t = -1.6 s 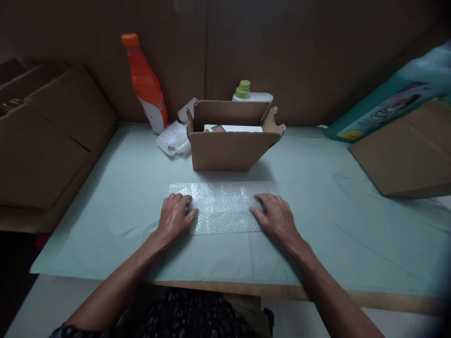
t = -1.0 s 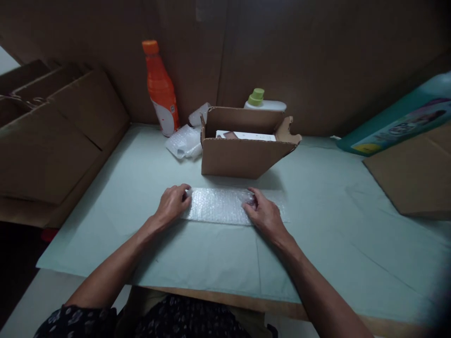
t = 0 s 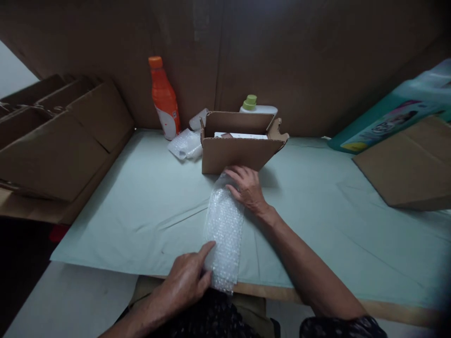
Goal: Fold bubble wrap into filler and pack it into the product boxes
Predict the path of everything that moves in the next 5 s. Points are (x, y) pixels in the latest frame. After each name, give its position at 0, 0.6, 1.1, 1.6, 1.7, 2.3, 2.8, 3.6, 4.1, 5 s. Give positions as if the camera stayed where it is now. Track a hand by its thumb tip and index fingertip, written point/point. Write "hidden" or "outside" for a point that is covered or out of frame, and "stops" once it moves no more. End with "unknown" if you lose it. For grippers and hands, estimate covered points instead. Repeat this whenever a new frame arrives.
long bubble wrap sheet: (224, 235) (228, 249) (227, 245) (223, 242) (222, 243) (223, 245) (223, 242) (221, 246) (225, 229) (225, 229)
left hand: (205, 272)/(209, 242) (216, 296)/(219, 267) (208, 287)/(213, 263) (193, 294)/(198, 289) (191, 298)/(192, 304) (207, 302)/(212, 303) (207, 300)/(211, 308) (206, 300)/(213, 313) (208, 271)/(209, 241) (214, 256)/(219, 242)
right hand: (231, 183)/(226, 172) (229, 201)/(222, 196) (232, 208)/(228, 208) (229, 206)/(226, 201) (229, 221)/(227, 210) (220, 284)/(216, 280) (217, 284)/(213, 277) (237, 312)/(220, 283) (232, 272)/(228, 254) (234, 265)/(228, 253)

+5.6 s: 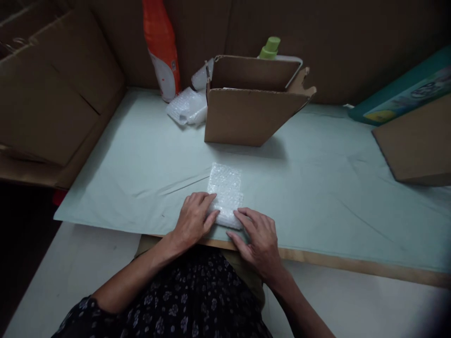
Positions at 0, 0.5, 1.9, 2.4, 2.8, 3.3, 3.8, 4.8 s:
long bubble wrap sheet: (225, 197) (223, 203) (248, 188) (239, 71) (220, 95) (221, 96) (223, 88) (161, 156)
cardboard box with white carton: (250, 105) (250, 105) (250, 105) (250, 105) (250, 105) (250, 105) (250, 105) (187, 162)
left hand: (216, 210)/(217, 197) (212, 207)/(212, 192) (220, 171)/(217, 153) (221, 107)/(224, 102) (220, 103)/(224, 105) (220, 103)/(226, 104) (210, 117)/(193, 84) (174, 180)/(167, 161)
right hand: (231, 226)/(232, 212) (233, 219)/(232, 205) (257, 190)/(252, 185) (255, 71)/(244, 61) (219, 89)/(223, 94) (225, 98)/(212, 102) (326, 76)/(323, 71) (236, 181)/(251, 149)

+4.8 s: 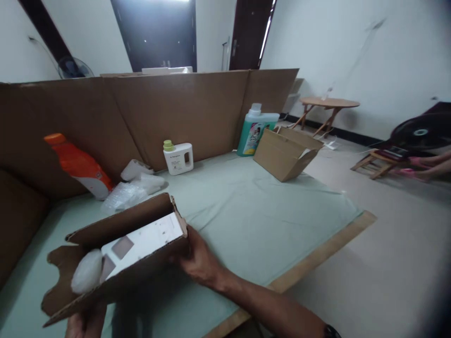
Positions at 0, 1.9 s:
long bubble wrap sheet: (87, 271) (227, 219)
cardboard box with white carton: (120, 261) (203, 214)
left hand: (110, 291)/(100, 269) (158, 230)/(146, 211)
right hand: (170, 256)/(173, 220) (227, 256)/(234, 230)

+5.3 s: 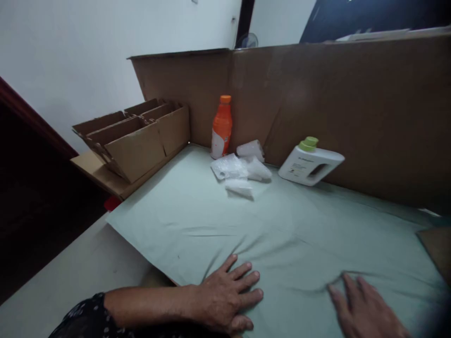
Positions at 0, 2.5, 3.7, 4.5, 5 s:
cardboard box with red packets: (133, 150) (214, 232) (251, 192) stops
small bubble wrap sheet: hidden (294, 230) (297, 258) stops
left hand: (256, 336)/(265, 298) (180, 229)/(178, 231) (214, 210)/(212, 189) (210, 292)/(223, 272) (203, 269)/(214, 245)
right hand: (308, 279)/(310, 262) (298, 209)/(299, 213) (264, 244)/(272, 229) (275, 326)/(274, 307) outside

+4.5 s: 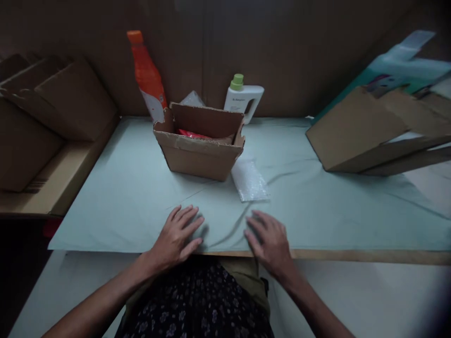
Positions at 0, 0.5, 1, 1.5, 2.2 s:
cardboard box with red packets: (201, 144) (201, 144) (207, 137) (212, 131) (212, 131)
small bubble wrap sheet: (249, 180) (249, 180) (249, 180) (249, 180) (208, 222)
left hand: (199, 238)/(204, 219) (187, 227)/(189, 204) (183, 159)/(178, 146) (184, 163)/(174, 147) (205, 214)/(205, 205)
right hand: (247, 230)/(244, 219) (282, 243)/(280, 234) (228, 158)/(229, 152) (245, 170)/(245, 158) (231, 214)/(228, 202)

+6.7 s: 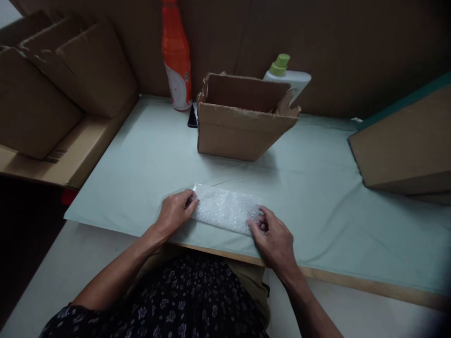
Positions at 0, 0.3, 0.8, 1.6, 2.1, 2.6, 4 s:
left hand: (194, 201)/(192, 203) (195, 198)/(194, 188) (194, 201)/(197, 194) (216, 228)/(220, 230) (200, 236)/(217, 215) (217, 213)/(231, 208) (218, 208)/(230, 202)
right hand: (251, 218)/(255, 208) (255, 211)/(263, 198) (252, 212)/(252, 209) (250, 215)/(241, 198) (234, 232)/(225, 229) (232, 243)/(222, 234) (235, 230)/(232, 222)

